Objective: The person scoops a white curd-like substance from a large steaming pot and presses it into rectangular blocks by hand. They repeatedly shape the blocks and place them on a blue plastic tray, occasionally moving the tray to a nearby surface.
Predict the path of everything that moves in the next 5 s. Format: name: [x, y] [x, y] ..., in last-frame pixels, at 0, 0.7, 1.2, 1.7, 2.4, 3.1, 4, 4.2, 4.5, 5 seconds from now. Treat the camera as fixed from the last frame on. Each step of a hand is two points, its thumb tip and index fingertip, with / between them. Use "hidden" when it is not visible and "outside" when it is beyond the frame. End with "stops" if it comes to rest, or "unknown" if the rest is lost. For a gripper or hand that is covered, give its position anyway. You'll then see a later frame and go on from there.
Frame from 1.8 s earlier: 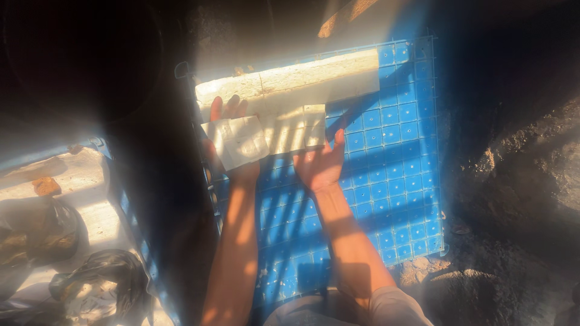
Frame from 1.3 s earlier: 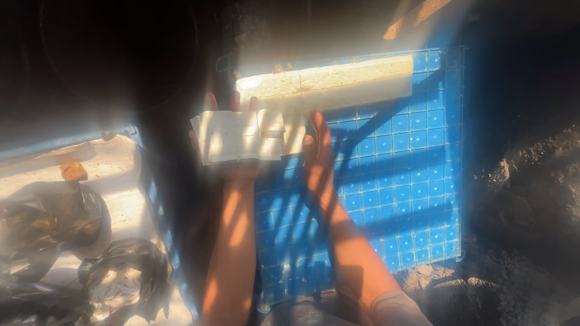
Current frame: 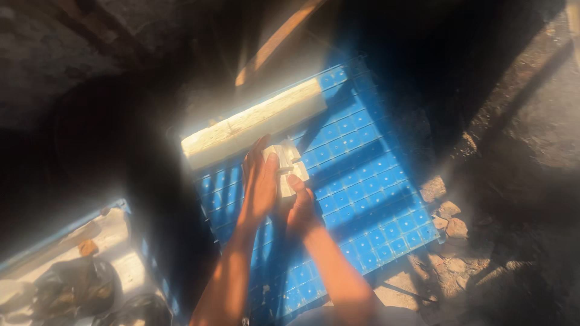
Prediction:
batch of white tofu cubes: [286, 167] outside hidden hidden hidden hidden hidden hidden hidden hidden
batch of white tofu cubes: [256, 124] [256, 124] [256, 124] [256, 124] [235, 129] [225, 138] [189, 164] [194, 153] [229, 157] [300, 181]
left hand: [272, 157]/[265, 137] [428, 154]/[421, 142] [313, 115]/[313, 114] [242, 109]/[257, 104] [200, 134]/[211, 108] [204, 142]/[212, 117] [136, 184]/[153, 156] [158, 165]/[168, 140] [238, 151]/[214, 134] [285, 189]/[254, 168]
right hand: [294, 179]/[279, 168] outside [346, 75]/[357, 55] [331, 86]/[327, 79] [278, 108]/[280, 97] [234, 149]/[231, 127] [253, 143]/[236, 141] [230, 150]/[218, 144] [269, 150]/[242, 144] [342, 175]/[314, 159]

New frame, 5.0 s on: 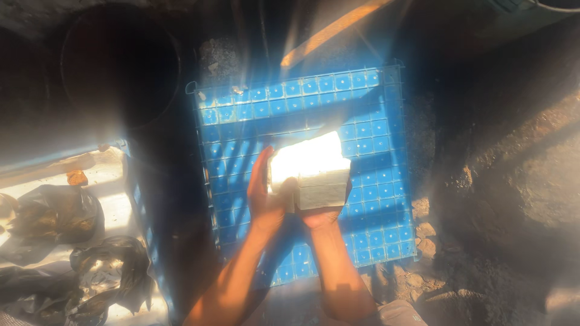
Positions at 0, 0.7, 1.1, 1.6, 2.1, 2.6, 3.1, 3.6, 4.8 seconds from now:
blue plastic grid tray: [304, 177] [304, 177] [304, 177] [304, 177] [304, 177] [304, 177] [304, 177] [304, 177] [325, 182]
batch of white tofu cubes: [308, 172] [382, 212] [309, 221] [322, 204] [540, 226] outside hidden hidden hidden
single white tofu cube: hidden [417, 160] [417, 160] [417, 160] [417, 160] [474, 153] [542, 144] outside hidden
left hand: [294, 177]/[268, 148] [376, 222]/[351, 169] [313, 229]/[289, 190] [318, 216]/[287, 173] [531, 210]/[516, 179] [409, 157]/[425, 116] [402, 156]/[414, 126] [318, 201]/[301, 175] [226, 251]/[225, 247]
right hand: [348, 177]/[325, 155] [412, 225]/[390, 187] [334, 212]/[314, 203] [353, 203]/[321, 185] [515, 247]/[557, 242] outside [424, 160]/[418, 155] [572, 143]/[530, 128] [441, 192]/[438, 189]

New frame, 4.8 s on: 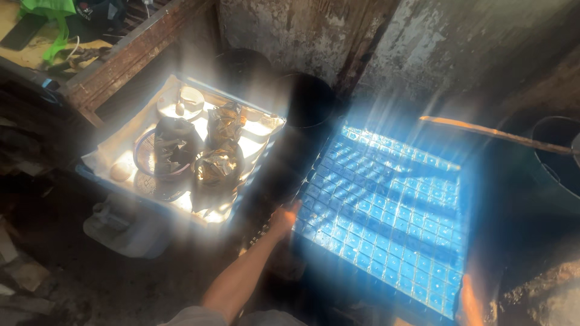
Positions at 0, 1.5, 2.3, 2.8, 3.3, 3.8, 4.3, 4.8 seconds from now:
blue plastic grid tray: [385, 213] outside hidden hidden hidden hidden hidden hidden
left hand: [303, 198]/[289, 209] outside outside unknown
right hand: [473, 262]/[467, 279] outside outside unknown

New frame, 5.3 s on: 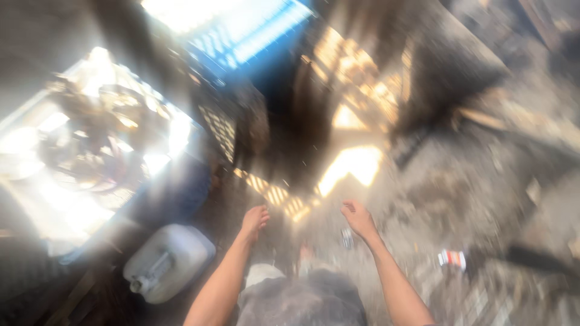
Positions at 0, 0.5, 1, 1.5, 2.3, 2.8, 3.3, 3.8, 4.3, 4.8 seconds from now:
batch of white tofu cubes: hidden [221, 14] [221, 14] [221, 14] [221, 14] [229, 6] [209, 32] [219, 11] [194, 42] [186, 46]
left hand: [268, 197]/[272, 197] [243, 106]/[243, 107] [244, 22]/[240, 21] [254, 11]/[251, 11] outside outside [188, 17]/[189, 18] outside/[208, 3] [169, 38]/[172, 28] [159, 40]/[165, 31]
right hand: [338, 204]/[340, 197] [265, 74]/[267, 64] outside outside outside outside outside/[247, 3] outside [226, 22]/[229, 16] [227, 24]/[228, 10]

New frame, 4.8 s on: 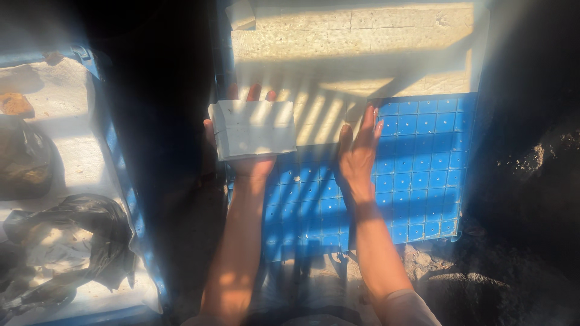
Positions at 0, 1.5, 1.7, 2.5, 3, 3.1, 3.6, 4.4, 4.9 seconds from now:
batch of white tofu cubes: [254, 129] [204, 133] [206, 131] [218, 135] [275, 132] [288, 134] [468, 172] hidden hidden
left hand: [205, 123]/[236, 87] [152, 128]/[177, 102] [155, 127]/[181, 101] [171, 130]/[206, 103] [266, 131]/[253, 94] [282, 126]/[272, 92] [535, 206]/[523, 150] [405, 175]/[394, 153] [413, 155]/[406, 141]
right hand: [349, 129]/[374, 107] [339, 129]/[334, 109] [316, 130]/[329, 108] [331, 137]/[296, 113] [277, 154]/[277, 121] [294, 156]/[291, 125] [514, 210]/[485, 163] outside [449, 78]/[472, 51]

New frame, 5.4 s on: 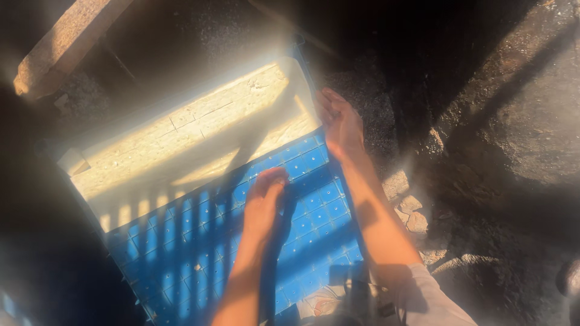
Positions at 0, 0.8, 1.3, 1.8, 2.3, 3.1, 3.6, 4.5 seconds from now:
batch of white tofu cubes: [249, 147] [224, 145] [185, 168] [189, 168] [148, 193] [113, 200] [72, 228] [173, 203]
left hand: [280, 181]/[283, 170] [183, 152]/[187, 109] [144, 184]/[150, 139] [157, 171]/[169, 130] [85, 212]/[99, 169] [50, 220]/[71, 176] outside/[11, 211] [179, 199]/[155, 169]
right hand: [333, 104]/[325, 89] [268, 141]/[259, 118] [293, 123]/[278, 111] [204, 190]/[201, 150] [232, 155]/[235, 134] [144, 203]/[140, 175] [194, 169]/[182, 154] [205, 208]/[188, 181]

